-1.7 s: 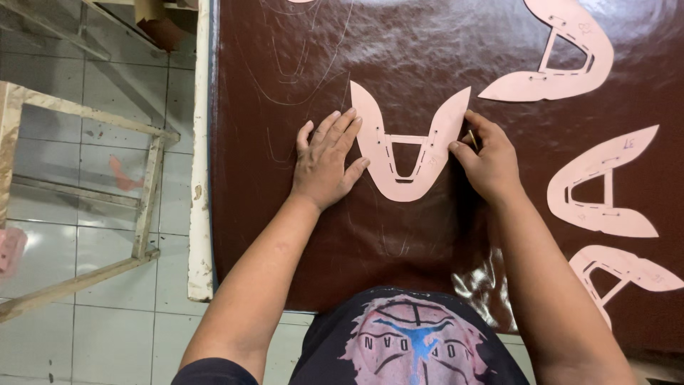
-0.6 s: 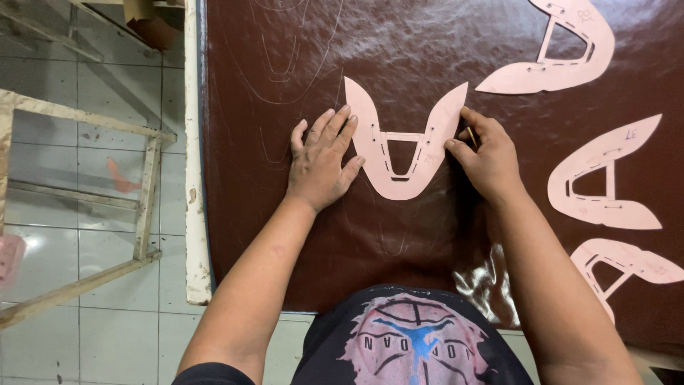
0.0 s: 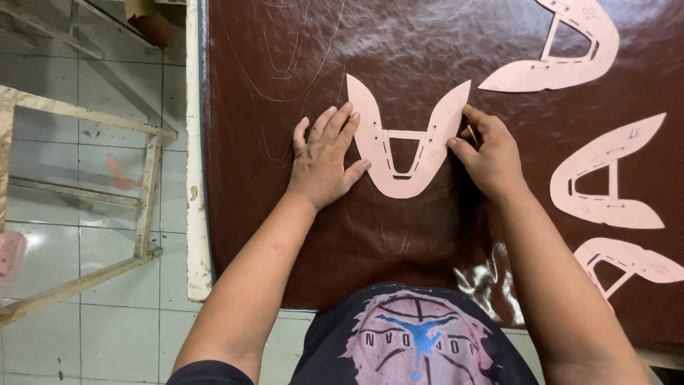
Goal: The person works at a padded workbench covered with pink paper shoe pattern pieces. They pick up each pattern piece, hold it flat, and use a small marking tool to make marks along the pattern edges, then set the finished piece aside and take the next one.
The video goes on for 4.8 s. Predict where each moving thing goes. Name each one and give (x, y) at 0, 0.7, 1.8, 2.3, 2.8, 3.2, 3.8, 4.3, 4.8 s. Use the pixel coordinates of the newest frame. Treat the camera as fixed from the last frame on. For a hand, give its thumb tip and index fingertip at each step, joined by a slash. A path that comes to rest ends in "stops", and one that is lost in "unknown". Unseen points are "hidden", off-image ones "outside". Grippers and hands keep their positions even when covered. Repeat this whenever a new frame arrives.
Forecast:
pink paper shoe pattern piece: (404, 135) (403, 135) (356, 145) (397, 135) (381, 133) (388, 135) (394, 137) (398, 138) (401, 139)
thin brass marking pen: (472, 134) (469, 134) hidden (334, 58) (376, 126) (389, 131) (391, 175) (420, 140) (422, 134)
left hand: (368, 165)/(355, 117) (370, 180)/(352, 126) (404, 152)/(389, 132) (379, 152)/(368, 129) (358, 154)/(352, 128) (363, 156)/(360, 140) (360, 160)/(359, 144) (370, 149)/(379, 109) (369, 156)/(398, 133)
right hand: (451, 142)/(467, 108) (450, 145)/(467, 110) (334, 118)/(334, 119) (332, 57)/(336, 53) (384, 129)/(385, 124) (392, 133)/(395, 127) (397, 181)/(396, 177) (418, 144)/(422, 141) (426, 137)/(425, 131)

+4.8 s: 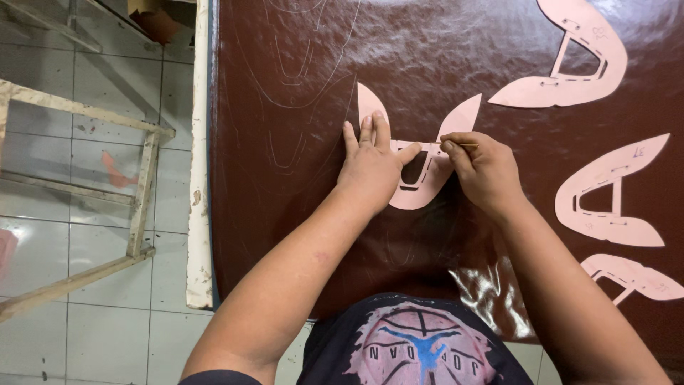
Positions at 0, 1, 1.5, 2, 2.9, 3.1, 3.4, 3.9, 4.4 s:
thin brass marking pen: (442, 142) (493, 92) (464, 156) (417, 207) (457, 164) (456, 163) (449, 169) (441, 182) (408, 191)
left hand: (389, 164)/(417, 141) (387, 164)/(420, 138) (389, 162)/(418, 138) (382, 157)/(387, 124) stops
right hand: (447, 146)/(446, 139) (496, 86)/(497, 85) (467, 158)/(470, 154) (421, 219)/(416, 206) (452, 169)/(449, 162) (449, 164)/(446, 158) (441, 175)/(440, 169) (435, 188)/(435, 183) (409, 198)/(406, 190)

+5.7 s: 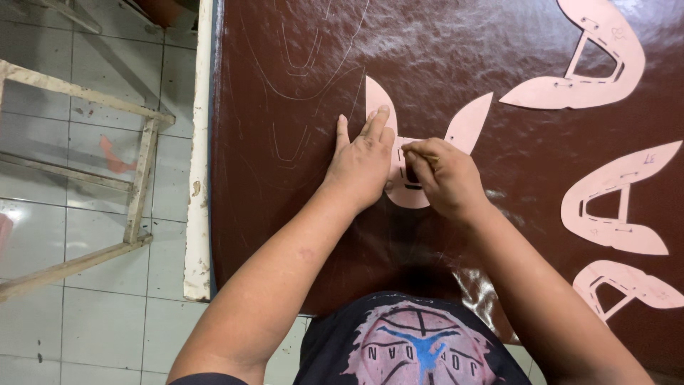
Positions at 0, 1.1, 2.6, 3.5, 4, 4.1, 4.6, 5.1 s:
pink paper shoe pattern piece: (406, 141) (398, 140) (421, 145) (417, 147) (423, 145) (420, 145) stops
thin brass marking pen: (409, 153) (397, 128) (471, 140) (432, 145) (387, 196) (384, 193) (370, 82) hidden
left hand: (388, 178)/(387, 136) (383, 168)/(387, 133) (391, 185)/(387, 141) (420, 203)/(411, 178) (438, 225)/(437, 204) (434, 228)/(435, 205) (408, 200)/(408, 175) (406, 198)/(406, 175)
right hand: (410, 158)/(407, 151) (401, 135)/(398, 128) (473, 149)/(467, 138) (438, 156)/(432, 146) (386, 204)/(388, 198) (387, 198)/(387, 192) (375, 84)/(375, 83) (420, 69)/(413, 63)

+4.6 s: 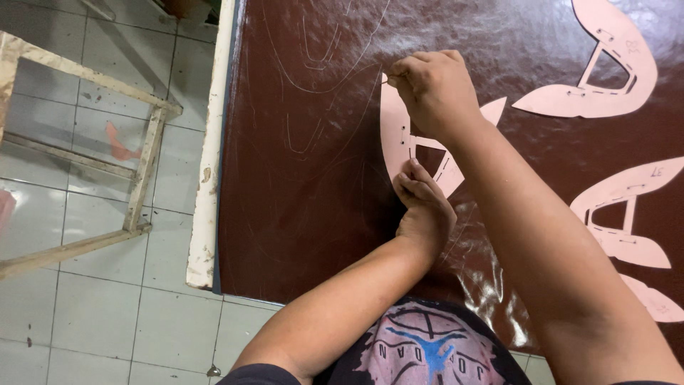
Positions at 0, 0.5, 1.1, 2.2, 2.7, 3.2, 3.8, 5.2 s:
pink paper shoe pattern piece: (429, 143) (430, 143) (417, 142) (402, 196) (462, 53) (465, 28) stops
left hand: (418, 195)/(420, 171) (416, 193)/(418, 170) (430, 227)/(401, 170) (407, 236)/(398, 200) (410, 80)/(397, 31) (416, 56)/(416, 8) (417, 52)/(412, 9) (421, 53)/(416, 8)
right hand: (395, 77)/(395, 76) (440, 64)/(434, 58) (436, 193)/(423, 182) (413, 216)/(395, 214) (521, 53)/(513, 56) (512, 46)/(530, 23) (512, 47)/(532, 17) (514, 45)/(536, 12)

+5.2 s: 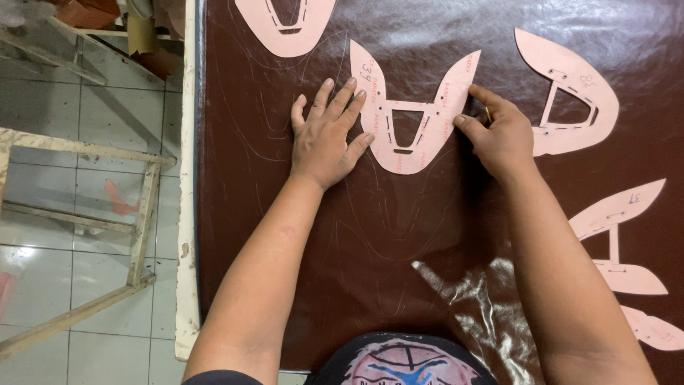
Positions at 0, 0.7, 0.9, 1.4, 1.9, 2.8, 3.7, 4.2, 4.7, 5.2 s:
pink paper shoe pattern piece: (407, 106) (413, 105) (429, 108) (383, 133) (420, 105) (388, 105) (401, 106) (401, 106) (403, 108) (397, 107)
thin brass marking pen: hidden hidden hidden hidden hidden (384, 97) (387, 119) (391, 142) (435, 103) (441, 100)
left hand: (371, 136)/(362, 97) (385, 124)/(369, 98) (398, 121)/(389, 96) (430, 104)/(398, 90) (412, 119)/(396, 92) (370, 129)/(364, 103) (371, 131)/(371, 119) (373, 140)/(371, 130) (379, 121)/(390, 80) (379, 135)/(408, 103)
right hand: (457, 121)/(473, 88) (454, 110)/(466, 91) (429, 48)/(429, 49) (359, 118)/(359, 114) (343, 36)/(346, 39) (393, 99)/(392, 93) (395, 125)/(392, 119) (397, 143)/(396, 136) (428, 107)/(431, 103) (438, 99)/(438, 99)

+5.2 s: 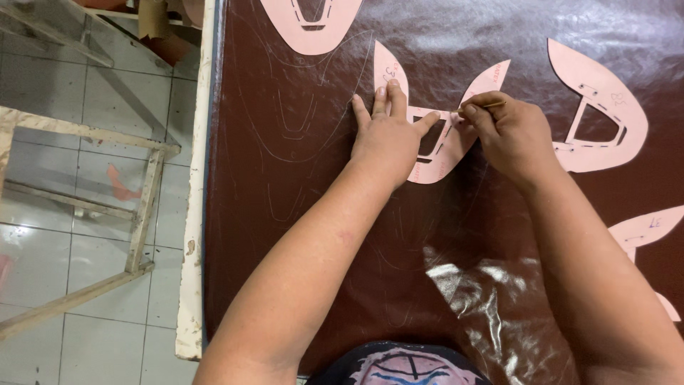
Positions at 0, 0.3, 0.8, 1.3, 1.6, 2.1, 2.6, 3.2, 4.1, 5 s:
thin brass marking pen: (472, 108) (473, 92) (522, 53) (470, 132) (437, 181) (443, 178) (483, 120) (486, 107) (451, 147) (418, 157)
left hand: (404, 141)/(437, 109) (403, 144)/(437, 110) (401, 140)/(436, 109) (401, 139)/(436, 109) (402, 141)/(435, 110) (399, 136)/(438, 110) (396, 138)/(438, 112) (397, 138)/(438, 111) (398, 140)/(436, 111) (401, 163)/(401, 96)
right hand: (470, 107)/(469, 107) (473, 89)/(477, 93) (527, 45)/(526, 49) (494, 112)/(500, 109) (438, 188)/(436, 179) (441, 182)/(444, 176) (485, 115)/(484, 115) (486, 105)/(486, 103) (452, 150)/(455, 143) (424, 154)/(423, 148)

